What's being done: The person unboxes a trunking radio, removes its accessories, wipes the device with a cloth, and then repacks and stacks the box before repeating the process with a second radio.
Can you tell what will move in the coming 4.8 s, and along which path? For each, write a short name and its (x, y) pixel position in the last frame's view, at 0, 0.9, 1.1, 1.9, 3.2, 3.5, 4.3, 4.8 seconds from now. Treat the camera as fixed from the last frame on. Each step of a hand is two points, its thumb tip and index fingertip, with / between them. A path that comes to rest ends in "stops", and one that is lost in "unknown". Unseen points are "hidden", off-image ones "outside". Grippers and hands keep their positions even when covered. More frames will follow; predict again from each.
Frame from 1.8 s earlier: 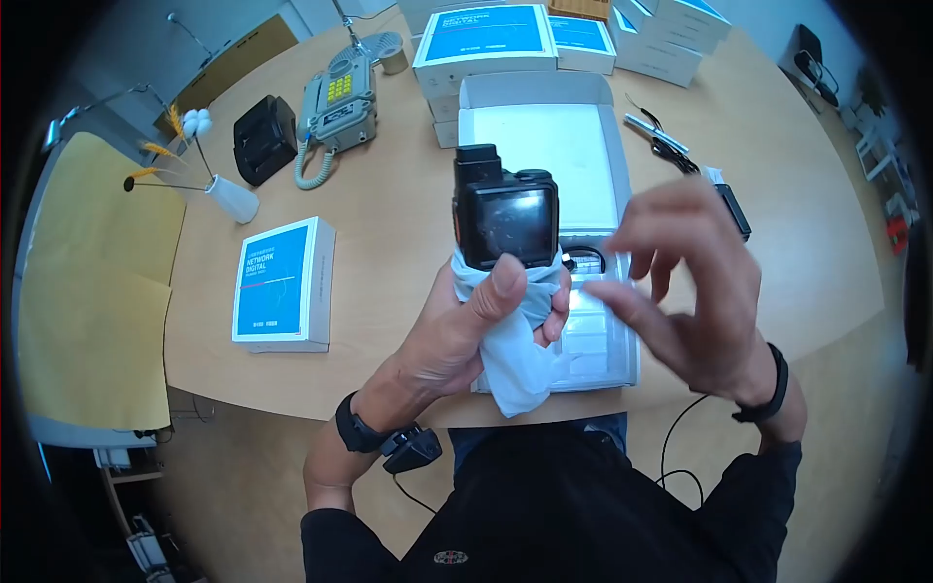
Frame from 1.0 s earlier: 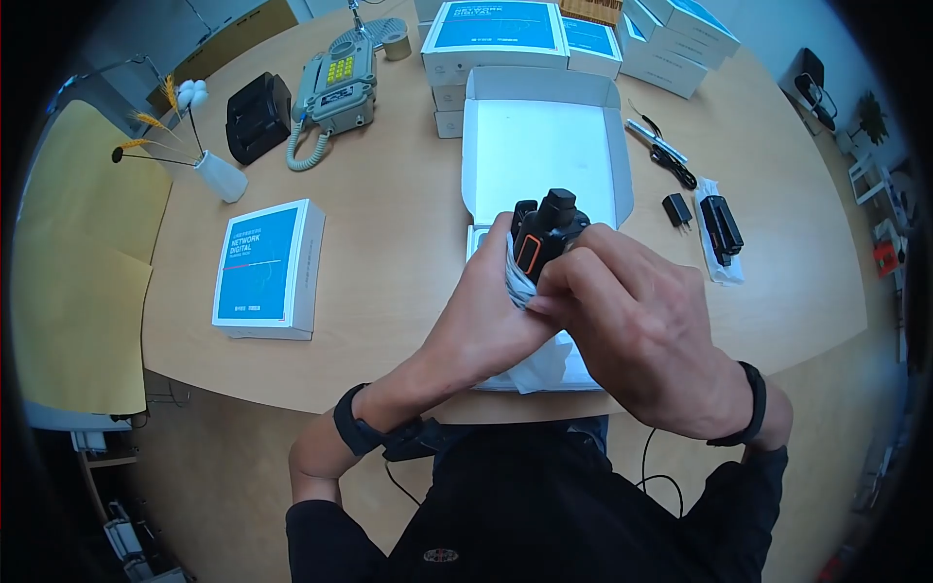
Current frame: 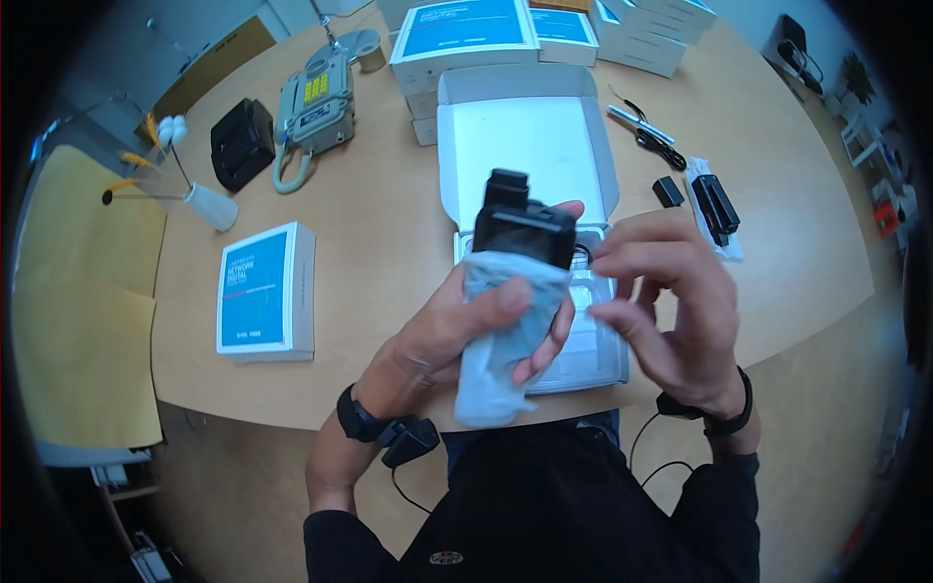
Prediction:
black handheld radio: (520, 248) (548, 271) (554, 264) (562, 223) (551, 180) (533, 183) (543, 228) (568, 280)
translucent white plastic bag: (504, 332) (539, 311) (533, 311) (534, 251) (533, 201) (519, 210) (541, 213) (565, 275)
left hand: (535, 279)/(572, 234) (590, 347)/(566, 200) (588, 325)/(554, 189) (554, 272)/(512, 169) (524, 219)/(473, 132) (547, 230)/(483, 136) (607, 286)/(581, 212) (556, 335)/(619, 297)
right hand: (603, 285)/(625, 248) (614, 299)/(649, 259) (584, 325)/(590, 296) (541, 292)/(571, 254) (528, 225)/(550, 200) (536, 203)/(550, 186) (492, 148)/(530, 105) (583, 220)/(552, 171)

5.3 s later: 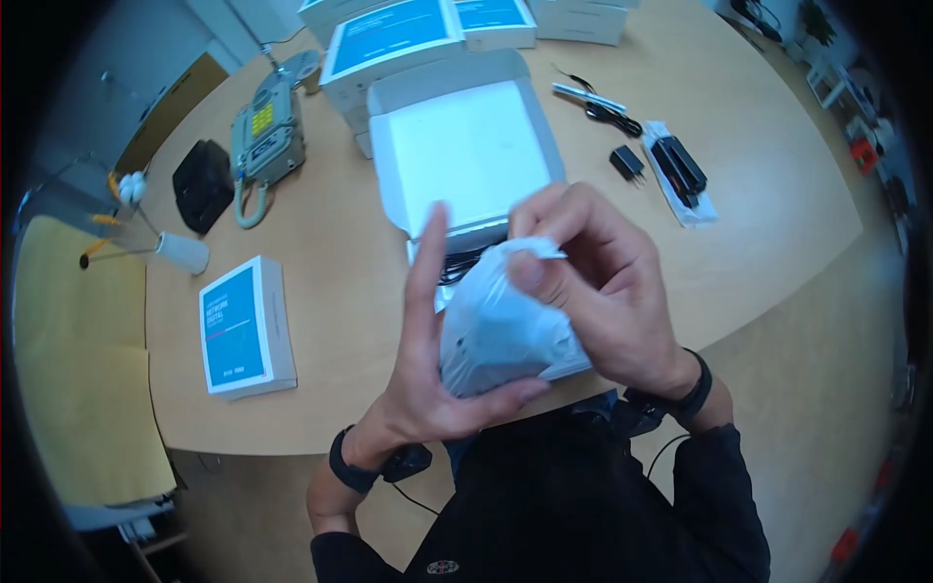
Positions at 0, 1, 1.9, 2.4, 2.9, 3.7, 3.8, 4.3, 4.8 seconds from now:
black handheld radio: (503, 324) (612, 331) (552, 303) (552, 303) hidden hidden hidden hidden hidden
translucent white plastic bag: (503, 321) (609, 332) (552, 303) (552, 303) (552, 303) hidden hidden hidden hidden
blue and white radio box: (478, 226) (478, 226) (478, 226) (489, 260) (534, 281) (507, 299) (515, 306) (513, 318) (520, 326)
left hand: (538, 394)/(475, 244) (543, 439)/(513, 338) (509, 392)/(479, 385) (376, 207)/(360, 211) (400, 333)/(405, 306) (438, 339)/(428, 255) (441, 346)/(428, 254) (458, 364)/(442, 289) (482, 424)/(455, 374)
right hand: (517, 273)/(524, 260) (604, 306)/(593, 258) (554, 333)/(533, 272) (541, 167)/(550, 131) (578, 267)/(578, 215) (565, 293)/(565, 224) (570, 297)/(562, 225) (563, 388)/(561, 291) (568, 400)/(565, 372)

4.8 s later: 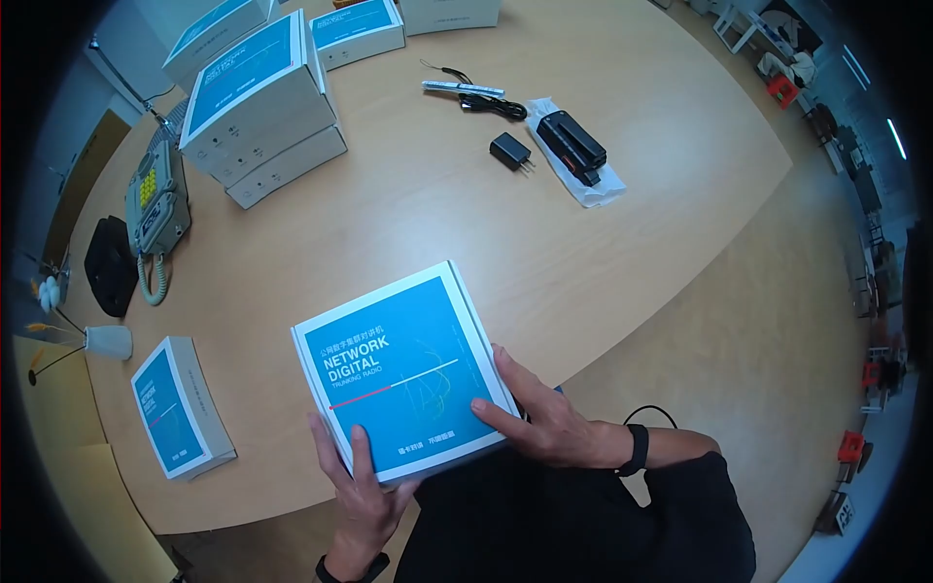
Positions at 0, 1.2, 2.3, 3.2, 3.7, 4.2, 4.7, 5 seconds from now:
blue and white radio box: (404, 373) (343, 338) (310, 336) (357, 385) (380, 374) (376, 355) stops
left hand: (411, 462)/(360, 427) (273, 395)/(220, 320) (190, 355)/(221, 331) (305, 443)/(267, 399) (351, 458)/(334, 456) (338, 443)/(297, 378) (331, 435)/(300, 370) (333, 427)/(304, 365)
right hand: (491, 422)/(471, 403) (421, 347)/(401, 232) (422, 219)/(447, 253) (481, 417)/(440, 261) (458, 352)/(439, 323) (458, 377)/(443, 309) (463, 380)/(448, 305) (461, 373)/(449, 306)

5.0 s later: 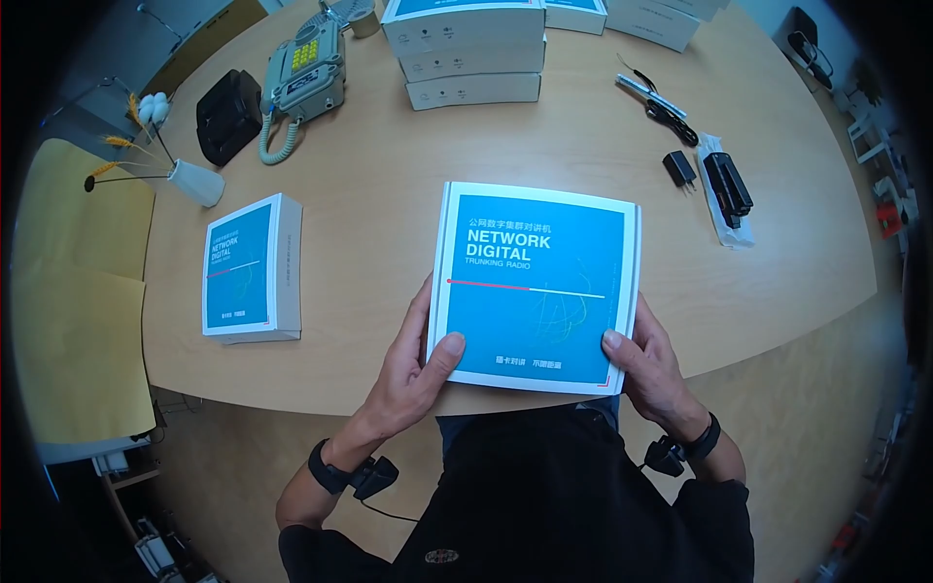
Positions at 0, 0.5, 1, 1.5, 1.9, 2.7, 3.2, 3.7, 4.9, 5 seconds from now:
blue and white radio box: (534, 289) (536, 283) (572, 274) (586, 267) (553, 252) (572, 246) (571, 286) (561, 284) (564, 192) (565, 190)
left hand: (461, 341)/(442, 273) (479, 350)/(449, 276) (501, 353)/(526, 327) (469, 210)/(482, 163) (461, 85)/(398, 62) (458, 238)/(446, 209) (455, 302)/(461, 230) (513, 393)/(519, 297) (413, 135)/(438, 106) (423, 119)/(433, 113)
right hand: (605, 336)/(599, 276) (610, 315)/(600, 264) (651, 280)/(638, 238) (641, 302)/(637, 244) (640, 310)/(642, 257) (654, 259)/(674, 165) (644, 270)/(644, 212) (610, 369)/(621, 293) (682, 173)/(702, 176) (689, 152)/(702, 171)

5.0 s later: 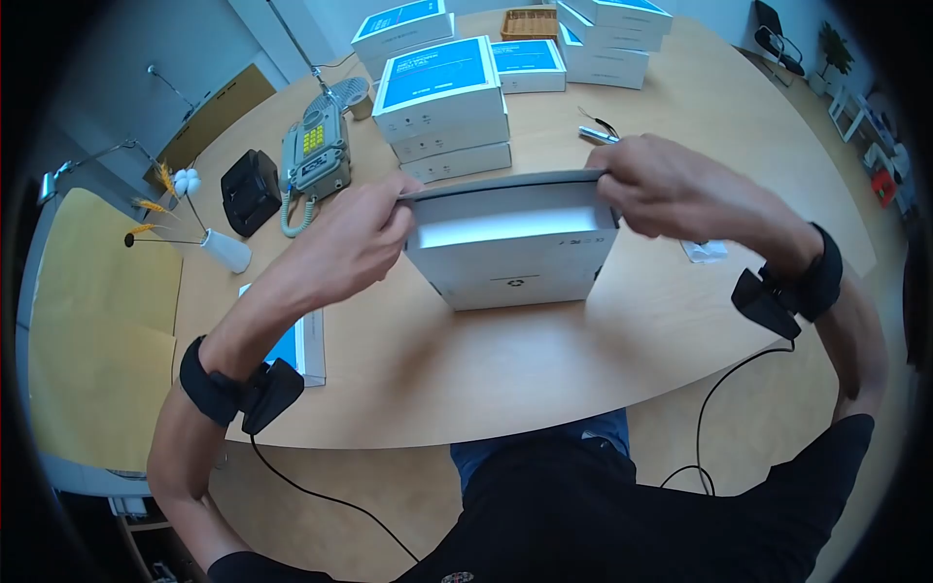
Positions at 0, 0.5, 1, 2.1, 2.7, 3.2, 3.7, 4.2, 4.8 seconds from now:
blue and white radio box: (510, 240) (513, 235) (510, 236) (495, 247) (494, 249) (526, 255) (426, 51) (427, 67) (427, 67)
blue and white radio box: (289, 338) (289, 338) (289, 338) (289, 338) (289, 338) (289, 338) (289, 338) (289, 338) (471, 332)
left hand: (404, 202)/(413, 196) (412, 206)/(393, 238) (415, 218)/(401, 238) (403, 221)/(410, 222) (429, 304)/(415, 205) (415, 296)/(427, 276) (369, 63)/(380, 62) (324, 100)/(330, 105) (462, 386)/(436, 317)
right hand: (603, 189)/(625, 201) (600, 160)/(606, 166) (601, 161)/(616, 183) (616, 191)/(581, 177) (563, 255)/(568, 178) (634, 250)/(605, 239) (471, 34)/(492, 15) (508, 49)/(511, 49) (536, 369)/(533, 300)

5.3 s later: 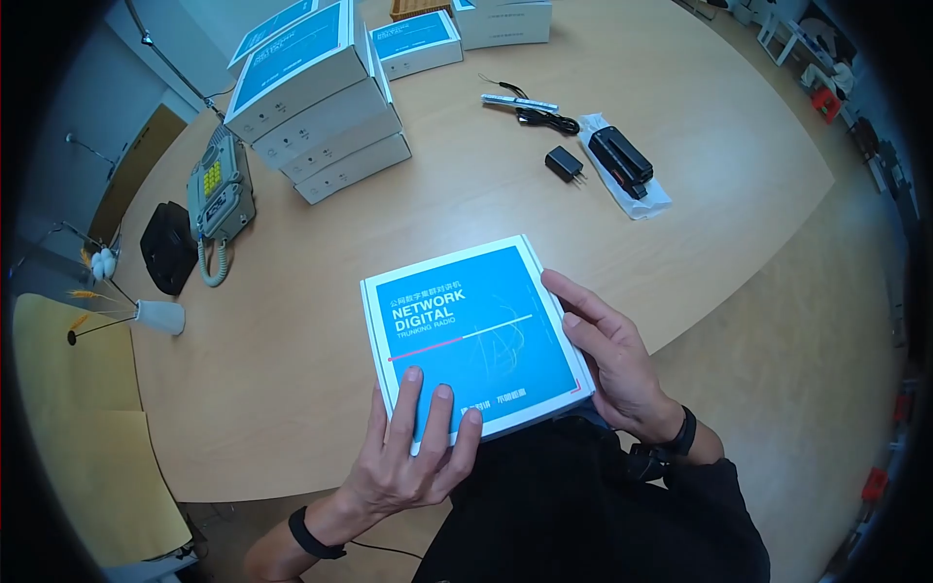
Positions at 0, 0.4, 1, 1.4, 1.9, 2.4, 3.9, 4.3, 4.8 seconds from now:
blue and white radio box: (475, 343) (465, 336) (464, 315) stops
antenna in white wrapper: (520, 103) (520, 103) (520, 103) (496, 91) (463, 60) hidden (348, 242) (386, 250) (423, 325)
black coiled cable: (548, 121) (548, 121) (548, 121) (550, 121) (581, 154) hidden (496, 281) (511, 273) (470, 261)
black wrist strap: (512, 87) (512, 87) (512, 87) (491, 82) (479, 46) (401, 235) (438, 337) (450, 327) (429, 352)
left hand: (457, 430)/(475, 410) (362, 408)/(372, 390) (442, 344)/(446, 281) (432, 336)/(441, 280) (443, 273)/(416, 219) (385, 244)/(388, 211) (363, 349)/(354, 326) (436, 366)/(437, 352) (399, 347)/(389, 331)
right hand: (565, 318)/(543, 278) (637, 365)/(617, 294) (565, 310)/(558, 274) (510, 103)/(509, 89) (480, 89)/(470, 108) (419, 239)/(430, 230) (384, 250)/(387, 233) (415, 253)/(407, 240) (431, 242)/(423, 233)

